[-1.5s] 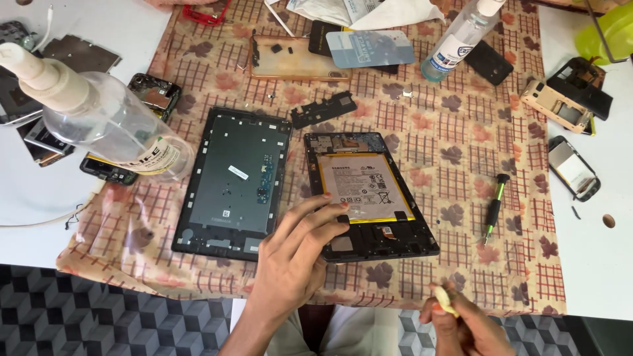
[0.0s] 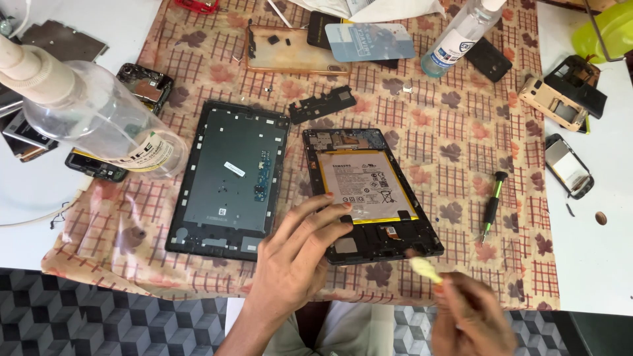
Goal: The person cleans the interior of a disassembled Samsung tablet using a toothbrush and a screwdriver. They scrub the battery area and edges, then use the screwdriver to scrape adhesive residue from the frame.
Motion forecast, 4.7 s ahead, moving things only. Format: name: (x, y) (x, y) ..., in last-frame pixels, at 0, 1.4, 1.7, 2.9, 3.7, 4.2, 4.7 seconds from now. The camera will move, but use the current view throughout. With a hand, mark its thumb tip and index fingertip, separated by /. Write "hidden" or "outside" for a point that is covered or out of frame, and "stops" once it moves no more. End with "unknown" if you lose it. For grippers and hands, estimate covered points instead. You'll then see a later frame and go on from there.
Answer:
yellow and orange toothbrush: (441, 284) (393, 282) (410, 280) (465, 200) (425, 162) stops
green and black screwdriver: (494, 206) (494, 206) (494, 206) (494, 206) (522, 294) (494, 278) (497, 273)
left hand: (312, 245)/(342, 221) (321, 241)/(347, 215) (320, 242)/(348, 216) (318, 246)/(349, 215) (326, 238)/(349, 215) stops
right hand: (436, 289)/(438, 277) (395, 292)/(394, 281) (409, 285)/(410, 276) (486, 229)/(493, 196) (478, 289)/(506, 270) (448, 277)/(474, 263) (452, 275)/(472, 260)

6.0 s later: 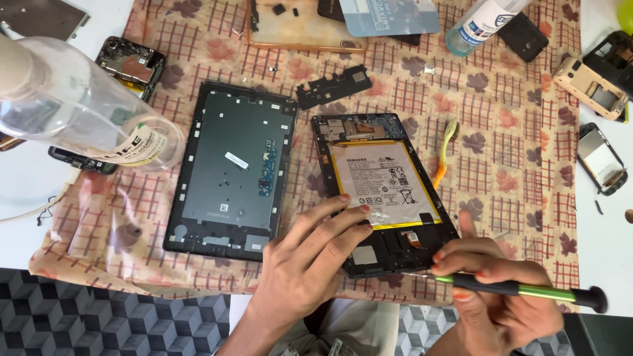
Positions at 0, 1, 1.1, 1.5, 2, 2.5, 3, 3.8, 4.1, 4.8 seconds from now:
green and black screwdriver: (509, 288) (495, 305) (496, 310) (496, 309) (497, 311) (497, 309) (496, 312) (396, 322) (418, 339) (407, 325)
right hand: (457, 282)/(479, 269) (444, 299)/(476, 280) (437, 301)/(471, 281) (440, 294)/(477, 287) (445, 297)/(478, 288) (442, 294)/(477, 287) (442, 296)/(476, 289) (382, 310)/(387, 313) (402, 321)/(407, 325) (394, 316)/(406, 314)

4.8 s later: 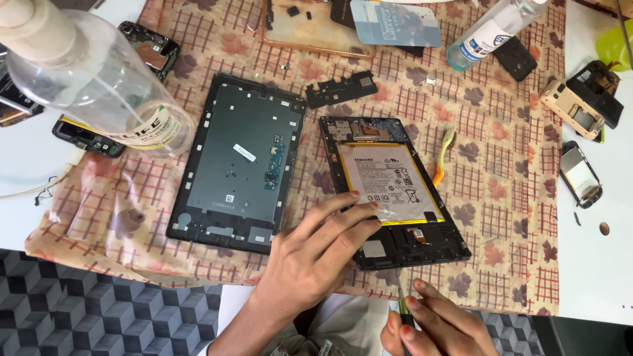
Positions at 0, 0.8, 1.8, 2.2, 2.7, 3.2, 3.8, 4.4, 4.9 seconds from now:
green and black screwdriver: (408, 322) (433, 318) (501, 291) (510, 292) (509, 301) (514, 305) (534, 328) (568, 355) (562, 340)
opened Samsung tablet with exposed battery: (389, 189) (388, 187) (387, 187) (387, 190) (389, 191) (391, 192) (404, 201) (419, 208) (410, 205)
left hand: (353, 236)/(370, 220) (352, 235)/(370, 218) (354, 237)/(369, 218) (356, 242)/(371, 218) (358, 244)/(373, 220) (346, 239)/(373, 222) (343, 253)/(380, 231) (350, 255)/(391, 234) (345, 254)/(383, 233)
right hand: (393, 316)/(408, 311) (410, 310)/(429, 302) (433, 268)/(457, 256) (439, 266)/(456, 260) (436, 274)/(455, 266) (441, 274)/(460, 266) (436, 272)/(456, 260) (436, 275)/(455, 269) (441, 276)/(459, 267)

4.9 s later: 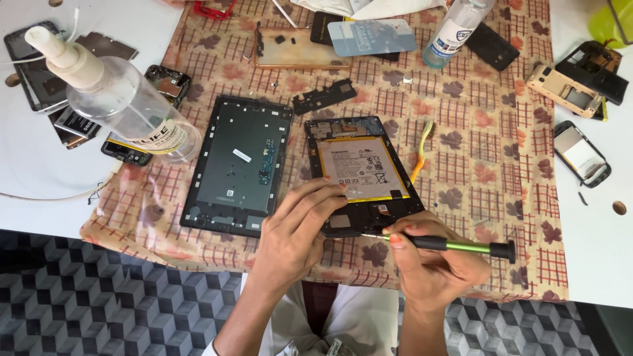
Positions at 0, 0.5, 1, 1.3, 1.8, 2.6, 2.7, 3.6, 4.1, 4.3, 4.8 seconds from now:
yellow and orange toothbrush: (421, 156) (421, 156) (421, 156) (417, 153) (493, 161) (471, 242) (486, 245) (409, 255) (388, 263) (451, 275) (505, 269)
green and black screwdriver: (440, 243) (520, 215) (467, 167) (465, 174) stops
opened Samsung tablet with exposed battery: (362, 174) (361, 171) (357, 168) (352, 170) (351, 168) (351, 167) (351, 167) (348, 168) (350, 168) (348, 170) (366, 176)
left hand: (313, 223)/(338, 198) (313, 222)/(337, 197) (317, 219)/(337, 194) (318, 216)/(334, 194) (317, 219)/(334, 193) (320, 215)/(334, 193) (321, 215)/(334, 194) (318, 215)/(332, 194) (325, 217)/(333, 194) (317, 215)/(332, 194) (344, 228)/(358, 212)
right hand: (395, 234)/(411, 225) (483, 205)/(491, 196) (449, 172)/(464, 173) (409, 176)/(416, 171) (472, 182)/(479, 163) (458, 238)/(453, 236) (470, 240)/(469, 233) (413, 251)/(401, 247) (398, 257)/(386, 253) (431, 258)/(430, 254) (500, 272)/(503, 250)

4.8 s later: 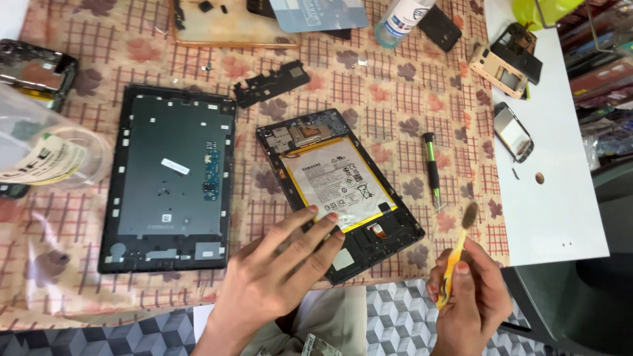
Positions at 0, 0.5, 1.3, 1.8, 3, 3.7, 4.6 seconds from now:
yellow and orange toothbrush: (456, 254) (450, 249) (442, 252) (447, 248) (382, 270) (385, 280) (351, 303)
opened Samsung tablet with exposed battery: (338, 190) (338, 190) (322, 192) (325, 191) (323, 191) stops
left hand: (317, 253)/(334, 235) (323, 260)/(340, 240) (272, 258)/(299, 228) (277, 260)/(304, 230) (284, 262)/(305, 232) stops
right hand: (462, 267)/(462, 245) (451, 259)/(454, 234) (432, 246)/(439, 240) (443, 242)/(450, 235) (394, 270)/(402, 260) (386, 278)/(393, 267) (346, 296)/(347, 289)

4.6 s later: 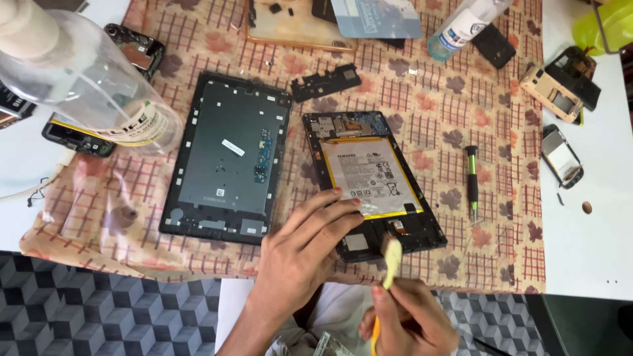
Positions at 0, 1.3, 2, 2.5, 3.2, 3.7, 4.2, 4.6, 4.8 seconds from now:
yellow and orange toothbrush: (384, 294) (393, 297) (416, 282) (422, 282) (414, 289) (448, 284) (456, 274) (466, 207) (457, 201)
left hand: (329, 240)/(356, 216) (327, 244)/(357, 214) (328, 240)/(357, 214) (323, 240)/(357, 213) (319, 240)/(354, 213) (322, 238)/(354, 212) (324, 234)/(352, 214) (327, 230)/(338, 220) (329, 226)/(334, 219)
right hand: (379, 286)/(381, 280) (393, 298)/(394, 287) (406, 278)/(403, 273) (413, 280)/(408, 273) (415, 280)/(407, 276) (446, 282)/(434, 273) (451, 261)/(459, 242) (456, 200)/(465, 188) (471, 201)/(486, 190)

